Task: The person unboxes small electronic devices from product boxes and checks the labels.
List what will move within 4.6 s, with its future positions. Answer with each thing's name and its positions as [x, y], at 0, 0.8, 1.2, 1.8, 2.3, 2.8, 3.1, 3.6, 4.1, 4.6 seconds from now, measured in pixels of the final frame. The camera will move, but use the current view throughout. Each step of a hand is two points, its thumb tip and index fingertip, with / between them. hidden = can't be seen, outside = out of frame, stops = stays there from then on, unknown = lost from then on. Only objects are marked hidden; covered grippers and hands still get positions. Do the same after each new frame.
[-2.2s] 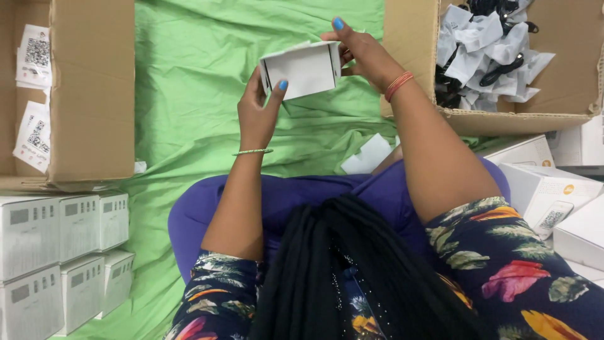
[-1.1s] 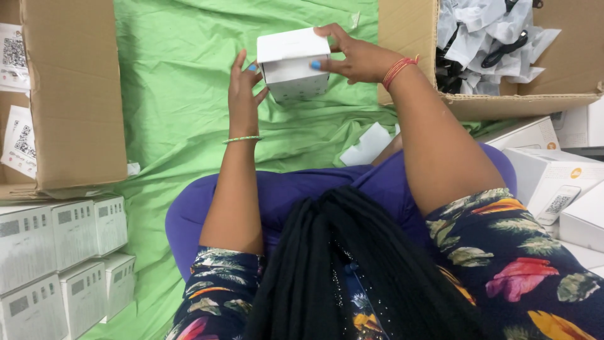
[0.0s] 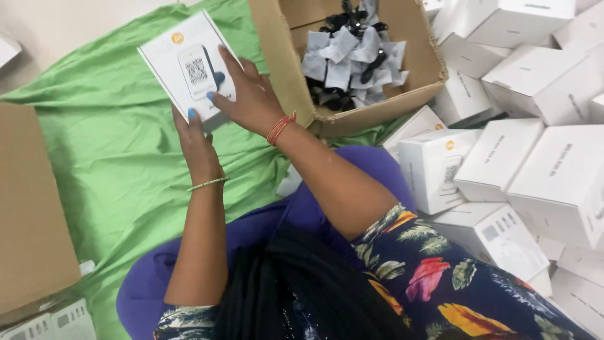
white Jio product box: [192, 70] outside hidden hidden hidden hidden hidden hidden hidden hidden
white Jio product box: hidden hidden hidden outside outside [31, 212] [174, 180] [198, 148] [199, 144] [173, 143]
left hand: [192, 112]/[176, 98] [572, 20]/outside [242, 84]/[225, 45] outside outside [44, 240]/[3, 229] [137, 178]/[93, 153] [220, 177]/[190, 141] [211, 166]/[201, 140] [231, 176]/[194, 138]
right hand: [214, 100]/[223, 45] outside [242, 84]/[239, 31] outside outside [115, 215]/[110, 165] [216, 141]/[201, 129] [223, 143]/[232, 147] [233, 143]/[250, 149] [209, 112]/[213, 128]

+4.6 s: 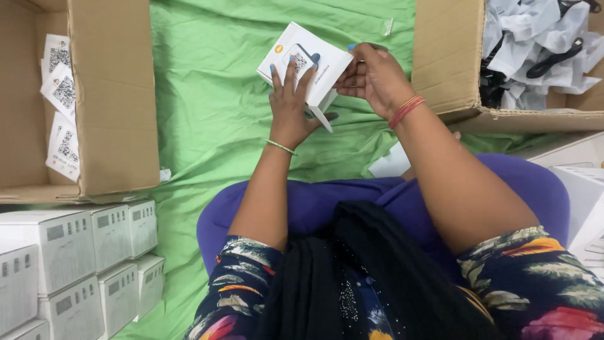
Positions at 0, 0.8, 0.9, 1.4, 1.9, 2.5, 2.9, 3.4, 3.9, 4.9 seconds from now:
white Jio product box: [304, 68] [314, 72] [317, 71] [326, 68] [324, 68] [347, 81] [347, 81] [322, 87] [339, 94] [334, 84]
black cable with wrapped adapter: hidden hidden hidden hidden hidden [395, 45] outside hidden hidden hidden
left hand: [331, 123]/[313, 68] [313, 92]/[290, 42] [304, 86]/[290, 47] [306, 77]/[297, 54] [316, 77]/[302, 50] [341, 71]/[342, 47] [496, 16]/outside [304, 113]/[286, 103] [294, 84]/[296, 94] [281, 77]/[285, 69]
right hand: [354, 46]/[348, 65] [333, 104]/[319, 75] [331, 97]/[320, 77] [307, 85]/[309, 62] [318, 93]/[323, 74] [398, 37]/[398, 29] outside [346, 112]/[348, 71] [370, 66]/[359, 61] [364, 67]/[355, 45]

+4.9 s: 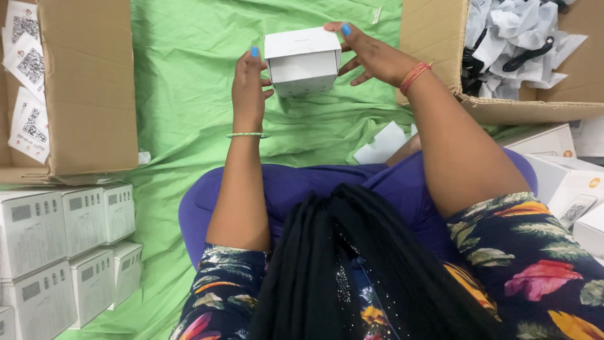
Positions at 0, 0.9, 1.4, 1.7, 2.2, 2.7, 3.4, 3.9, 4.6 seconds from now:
white Jio product box: [302, 62] [301, 63] outside hidden outside hidden hidden hidden hidden
white Jio product box: outside outside outside outside outside outside outside outside [124, 95]
left hand: [254, 59]/[259, 51] [276, 83]/[270, 82] [329, 38]/outside outside outside [582, 45]/outside [51, 222]/outside [59, 219]/[16, 259] [107, 135]/[49, 145]
right hand: [335, 48]/[327, 26] [332, 85]/[337, 54] outside outside outside [569, 83]/outside [20, 181]/[11, 133] [32, 160]/[30, 141] [201, 68]/[202, 6]

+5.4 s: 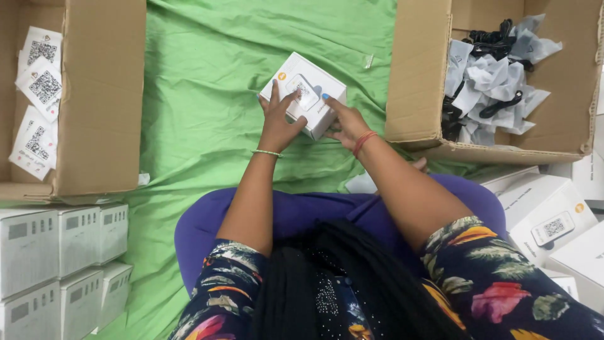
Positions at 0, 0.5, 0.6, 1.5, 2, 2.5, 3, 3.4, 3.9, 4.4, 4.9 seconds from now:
white Jio product box: [304, 94] [310, 89] [310, 87] [315, 86] [315, 79] [308, 73] [307, 72] [309, 71] [313, 81] [351, 84] [351, 84]
black cable with wrapped adapter: hidden hidden hidden hidden hidden hidden hidden hidden [349, 103] [439, 37] hidden
left hand: [304, 119]/[298, 90] [298, 111]/[307, 93] [294, 110]/[305, 88] [289, 86]/[287, 73] [312, 100]/[298, 70] [303, 91]/[297, 68] [305, 89]/[295, 64] [299, 88]/[293, 65] [304, 105]/[298, 71] [429, 57]/[432, 34] [319, 102]/[314, 79]
right hand: [327, 98]/[324, 105] [334, 86]/[335, 94] [350, 76]/[345, 89] [319, 133]/[308, 112] [325, 108]/[314, 88] [298, 99]/[296, 79] [292, 86]/[295, 70] [301, 86]/[304, 69] [346, 127]/[351, 84] [442, 32]/[434, 36] [381, 40]/[384, 21]

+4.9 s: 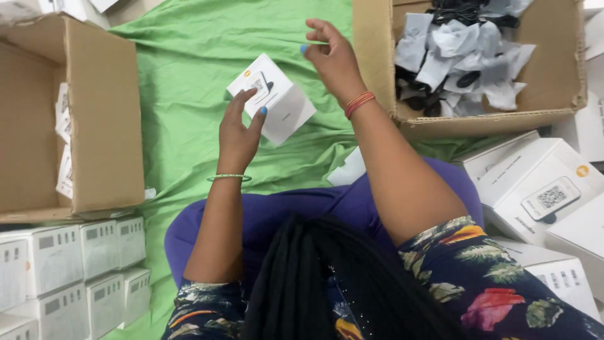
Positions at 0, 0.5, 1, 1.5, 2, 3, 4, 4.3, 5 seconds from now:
white Jio product box: [271, 97] [261, 108] [248, 112] [254, 115] [259, 112] [264, 75] outside hidden hidden
left hand: [263, 112]/[254, 91] [278, 144]/[254, 117] [236, 113]/[233, 103] [244, 123]/[237, 107] [253, 120]/[246, 107] [249, 110]/[230, 93] outside [370, 91]/[361, 44] [82, 218]/[40, 239]
right hand: [309, 41]/[314, 20] [302, 136]/[292, 97] [281, 90]/[283, 84] [294, 108]/[281, 80] [285, 121]/[283, 72] [279, 87]/[298, 79] outside [457, 152]/[513, 99] [91, 188]/[71, 147]

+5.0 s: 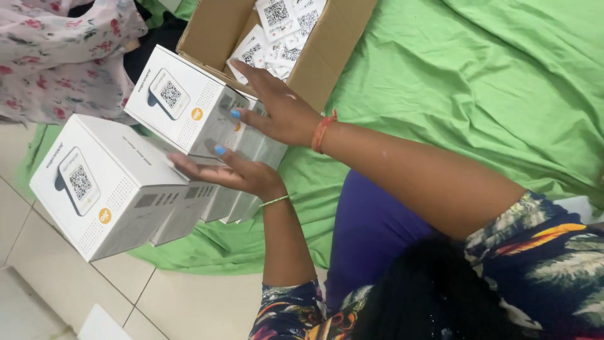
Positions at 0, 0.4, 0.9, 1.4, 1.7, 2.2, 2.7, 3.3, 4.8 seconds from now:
white Jio product box: [179, 102] [197, 111] [522, 127] [477, 79] [493, 77] [514, 73] [524, 66] [514, 80] [516, 67]
left hand: [222, 146]/[178, 153] [204, 164]/[185, 159] [429, 88]/[440, 36] [459, 141]/[464, 87] [439, 125]/[483, 83] [481, 146]/[490, 70] [481, 129]/[511, 75] [494, 100]/[471, 53] [491, 89]/[508, 46]
right hand: [235, 115]/[229, 61] [237, 122]/[233, 99] outside/[577, 72] [493, 103]/[486, 98] [509, 100]/[496, 114] outside/[571, 97] [597, 92]/[577, 73] [509, 135]/[498, 109] [474, 83]/[474, 61]

